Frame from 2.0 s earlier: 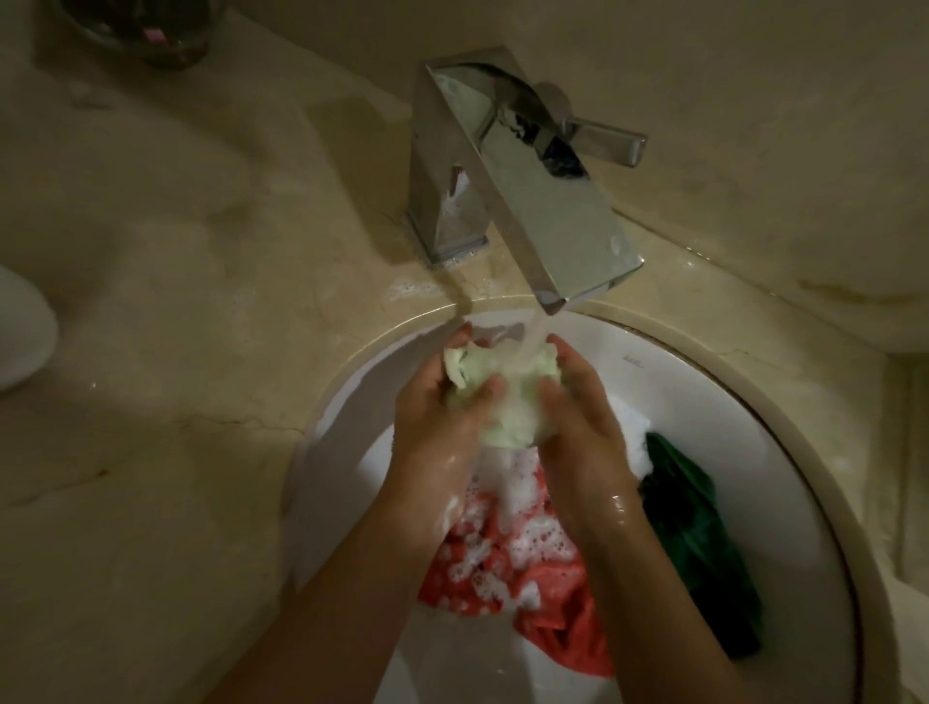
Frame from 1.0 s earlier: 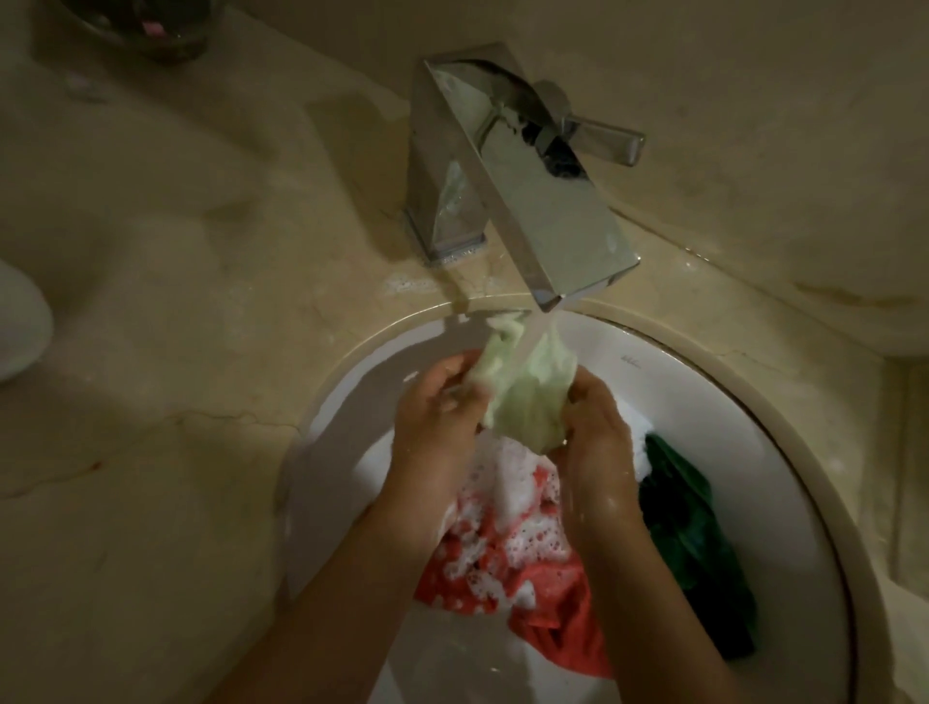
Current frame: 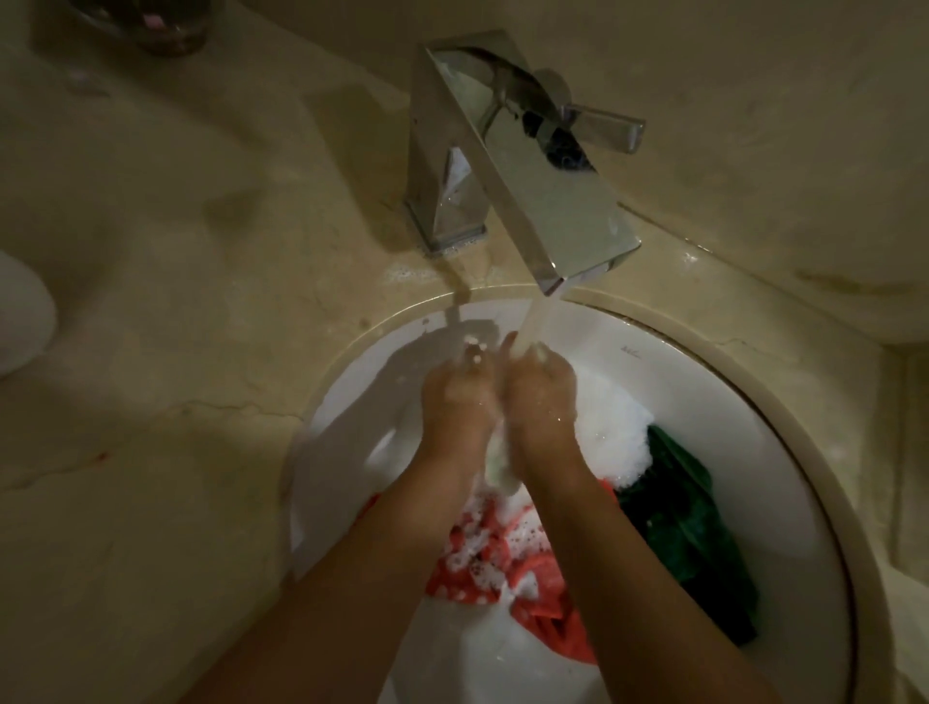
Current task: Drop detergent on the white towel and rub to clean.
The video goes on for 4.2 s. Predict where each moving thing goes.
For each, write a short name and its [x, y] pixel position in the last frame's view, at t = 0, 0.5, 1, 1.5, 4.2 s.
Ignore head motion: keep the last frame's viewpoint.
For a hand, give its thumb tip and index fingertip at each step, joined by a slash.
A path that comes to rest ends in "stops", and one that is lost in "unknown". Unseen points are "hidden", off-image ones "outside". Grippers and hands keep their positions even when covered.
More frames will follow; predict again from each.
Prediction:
small pale greenish-white towel: [498, 450] [525, 394] [521, 393] [516, 393] [509, 407]
left hand: [482, 348]/[495, 356] [484, 382]/[486, 342] [511, 330]/[508, 343] [497, 332]/[504, 341] [482, 336]/[510, 359]
right hand: [500, 345]/[478, 362] [580, 405]/[582, 399] [510, 362]/[494, 365] [565, 325]/[522, 346] [521, 332]/[501, 345]

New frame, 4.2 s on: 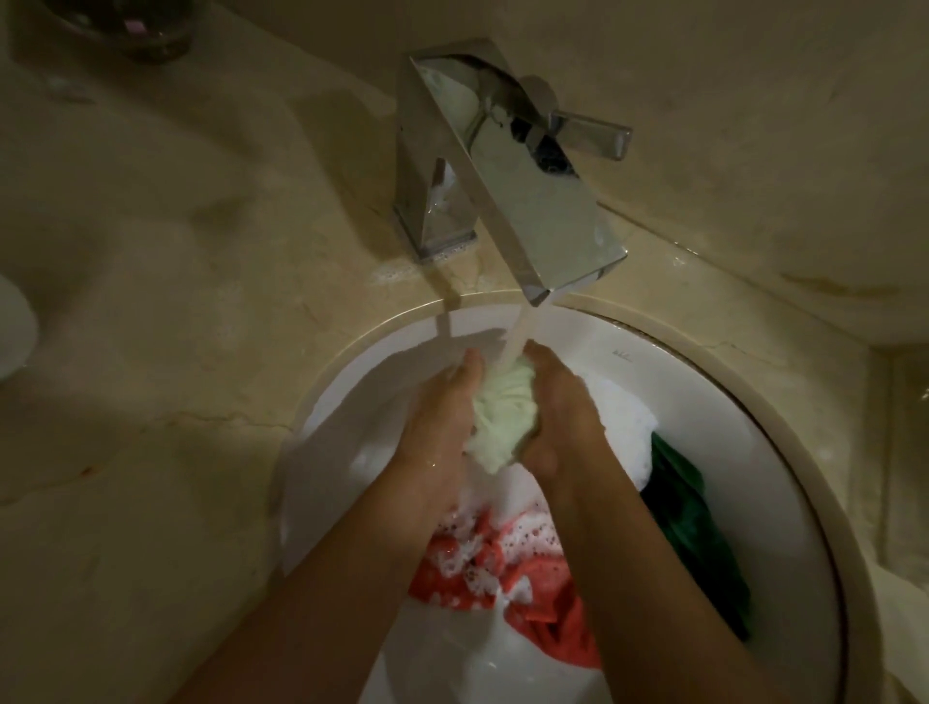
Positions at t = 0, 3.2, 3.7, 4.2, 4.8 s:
small pale greenish-white towel: [502, 412] hidden hidden [487, 383] [494, 395]

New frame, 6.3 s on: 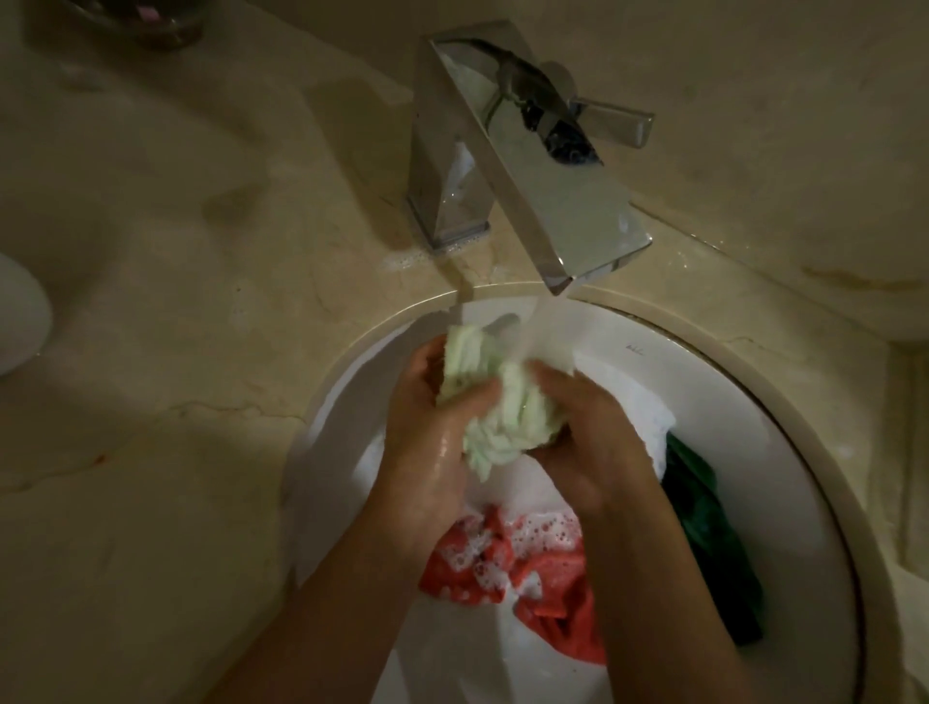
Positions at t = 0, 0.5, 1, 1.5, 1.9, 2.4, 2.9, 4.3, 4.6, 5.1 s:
small pale greenish-white towel: [499, 399] [496, 378] [509, 377] [527, 378] [541, 379] [513, 375] [529, 376] hidden [578, 372] [458, 366]
left hand: [511, 385]/[486, 342] [525, 386]/[508, 352] [501, 386]/[512, 323] [472, 325]/[503, 333] [478, 350]/[498, 345] [535, 396]/[512, 339] [501, 354]/[506, 364] [502, 334]/[509, 353] [477, 339]/[497, 350] [498, 334]/[503, 352]
right hand: [526, 365]/[498, 360] [505, 357]/[509, 334] [571, 332]/[540, 320] [483, 338]/[466, 354] [582, 323]/[592, 317] [545, 330]/[516, 335] [557, 327]/[536, 331] [515, 350]/[487, 357] [649, 332]/[670, 314] [491, 329]/[496, 337]

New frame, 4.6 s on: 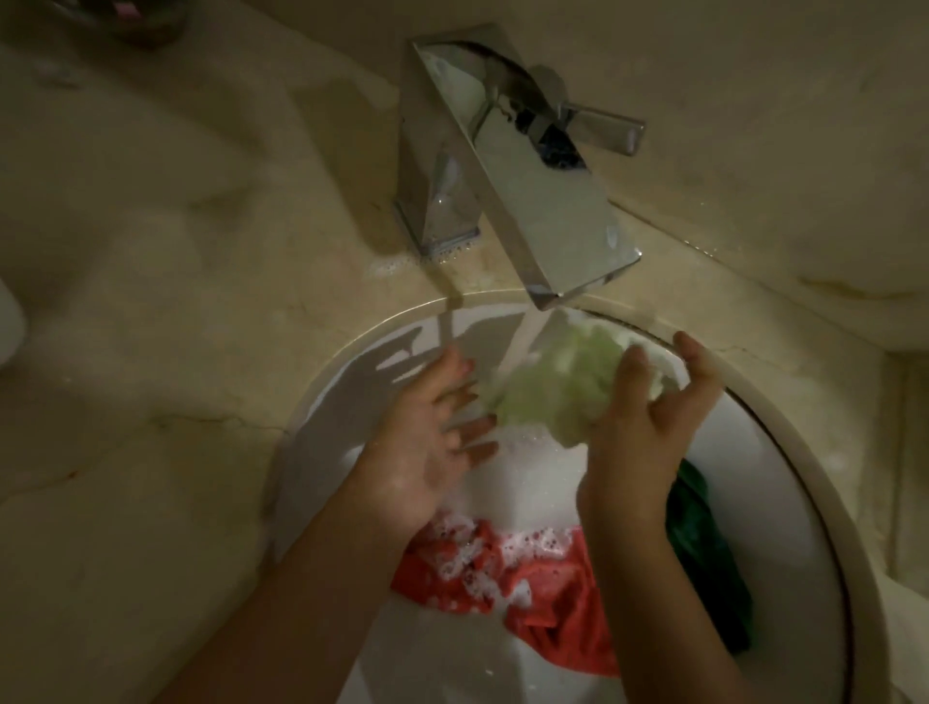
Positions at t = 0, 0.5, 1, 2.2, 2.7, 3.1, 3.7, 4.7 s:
small pale greenish-white towel: [569, 383] [447, 376] [517, 402] [519, 392] [494, 402] [488, 402] [480, 401] [474, 398]
left hand: [467, 348]/[487, 358] [488, 343]/[493, 361] [482, 358]/[478, 347] [498, 369]/[480, 333] [533, 357]/[509, 354] [477, 321]/[499, 342] [493, 359]/[478, 329] [486, 363]/[499, 321]
right hand: [640, 343]/[662, 325] [480, 339]/[487, 347] [574, 344]/[550, 346] [542, 350]/[580, 328] [512, 352]/[527, 330] [505, 353]/[481, 374] [512, 408]/[525, 369] [473, 495]/[442, 420]

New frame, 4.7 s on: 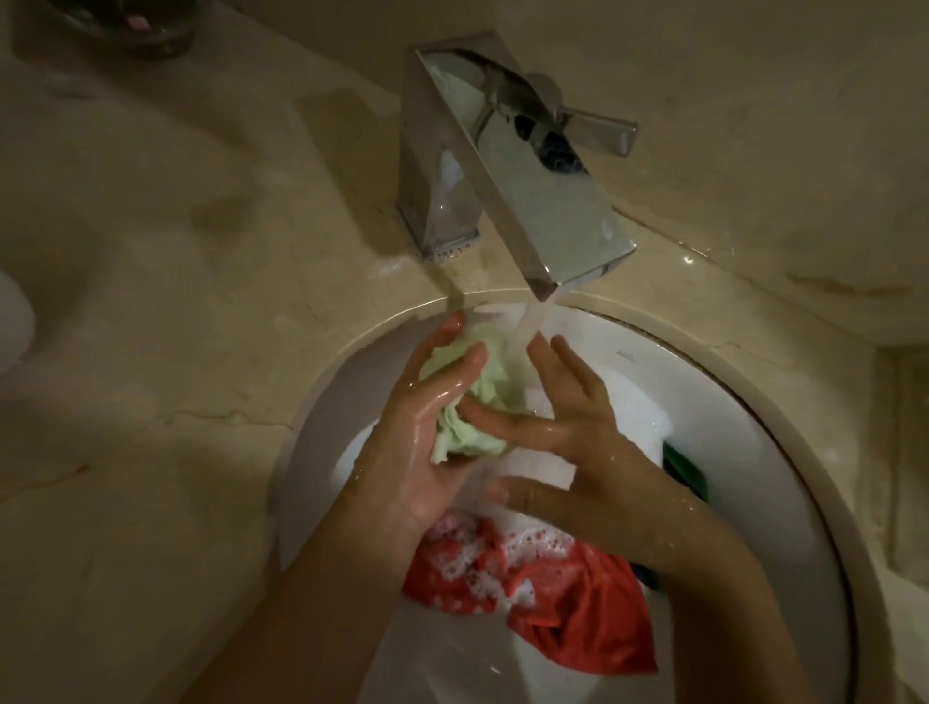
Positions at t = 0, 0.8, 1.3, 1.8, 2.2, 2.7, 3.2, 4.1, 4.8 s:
small pale greenish-white towel: [476, 392] [536, 394] [510, 398] [485, 401] [523, 379] [546, 360] [505, 381] [511, 389] [544, 401]
left hand: [487, 356]/[499, 318] [510, 330]/[527, 335] [472, 321]/[509, 354] [473, 327]/[486, 342] [491, 328]/[505, 356] [509, 331]/[509, 345] [507, 323]/[477, 329] [501, 339]/[492, 330] [462, 365]/[482, 365]
right hand: [477, 485]/[445, 411] [569, 374]/[592, 325] [498, 326]/[481, 344] [533, 406]/[529, 388] [482, 333]/[501, 356] [575, 329]/[571, 347] [523, 349]/[536, 333] [540, 355]/[538, 374] [598, 389]/[599, 360]

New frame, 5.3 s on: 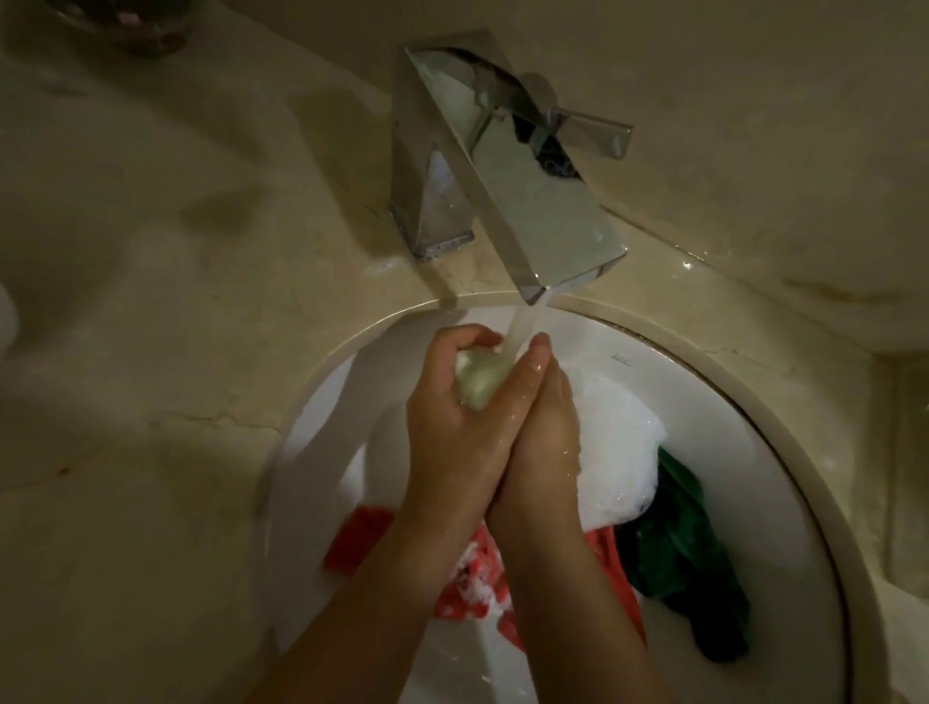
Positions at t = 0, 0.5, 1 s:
small pale greenish-white towel: [483, 377] [482, 388] [480, 399]
left hand: [541, 339]/[518, 341] [473, 318]/[504, 351] [454, 347]/[475, 334]
right hand: [526, 340]/[495, 345] [497, 335]/[483, 360] [549, 366]/[548, 341]

